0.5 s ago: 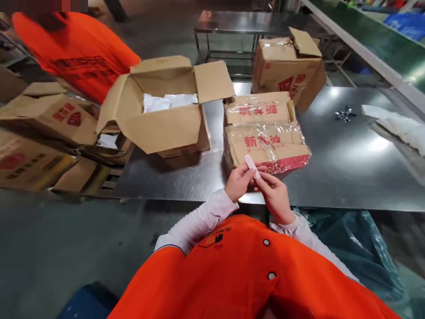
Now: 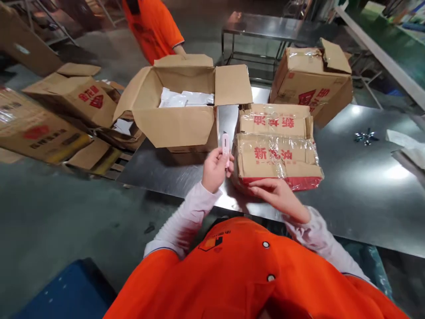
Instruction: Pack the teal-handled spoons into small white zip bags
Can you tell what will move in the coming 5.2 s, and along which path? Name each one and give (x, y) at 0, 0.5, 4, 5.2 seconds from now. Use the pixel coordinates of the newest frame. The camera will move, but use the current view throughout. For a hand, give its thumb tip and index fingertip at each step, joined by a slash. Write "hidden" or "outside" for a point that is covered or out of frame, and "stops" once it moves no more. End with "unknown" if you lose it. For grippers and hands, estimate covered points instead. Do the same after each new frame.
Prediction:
small pale pink utility knife: (226, 150) (225, 126) hidden hidden
left hand: (234, 152)/(232, 155) (224, 126)/(226, 127) unknown
right hand: (253, 184)/(250, 186) (302, 140)/(304, 141) (318, 184)/(311, 188) (294, 147)/(301, 149)

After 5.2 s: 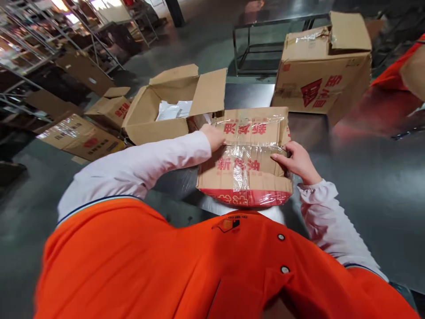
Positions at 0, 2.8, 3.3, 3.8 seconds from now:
taped cardboard box of teal-handled spoons: (246, 158) (250, 171) (245, 175) (237, 179)
small pale pink utility knife: hidden (275, 171) (280, 181) (256, 211)
left hand: (213, 144)/(210, 145) (271, 174)/(266, 177) (280, 191)/(277, 188) (246, 218)/(263, 210)

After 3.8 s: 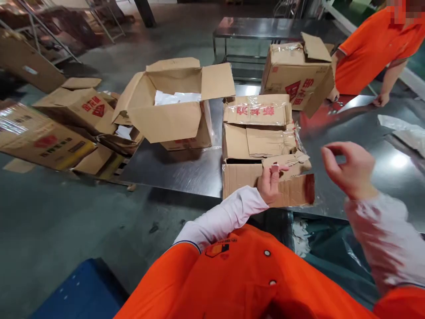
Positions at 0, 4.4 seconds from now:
small pale pink utility knife: (281, 168) (180, 174)
left hand: (277, 172)/(284, 169) (183, 163)/(186, 172)
right hand: (322, 151)/(319, 149) (369, 206)/(362, 200)

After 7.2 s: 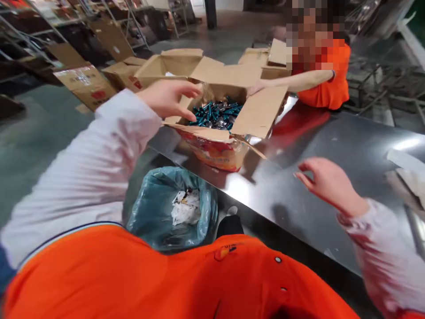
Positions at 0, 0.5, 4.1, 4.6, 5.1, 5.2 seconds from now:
taped cardboard box of teal-handled spoons: (218, 122) (217, 123) (229, 120) stops
small pale pink utility knife: hidden hidden hidden (314, 198) (267, 163) (260, 160)
left hand: (193, 121)/(189, 100) (214, 156)/(210, 149) (292, 219)/(287, 220) (306, 199)/(308, 183) (267, 163)/(269, 172) (258, 154)/(263, 165)
right hand: (278, 153)/(281, 153) (227, 134)/(239, 138) unknown

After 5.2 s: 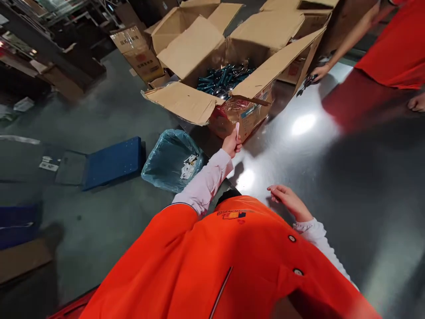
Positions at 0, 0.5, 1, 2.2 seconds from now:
small pale pink utility knife: (237, 131) (233, 124) (233, 121) (224, 110)
left hand: (237, 125)/(239, 138) (232, 120)/(234, 131) (232, 115)/(235, 128) (225, 115)/(226, 120)
right hand: (269, 189)/(268, 191) (274, 200)/(274, 204) (277, 201)/(277, 206) (257, 153)/(252, 151)

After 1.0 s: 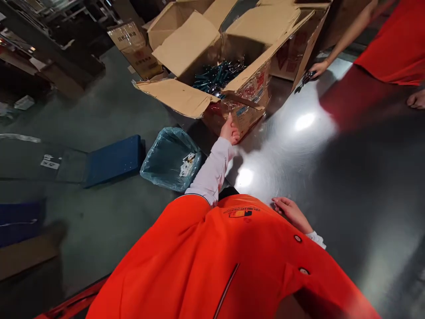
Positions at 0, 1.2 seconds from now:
small pale pink utility knife: (230, 119) (221, 107)
left hand: (229, 112)/(232, 125) (222, 112)/(223, 117)
right hand: (272, 198)/(273, 203) (254, 150)/(249, 149)

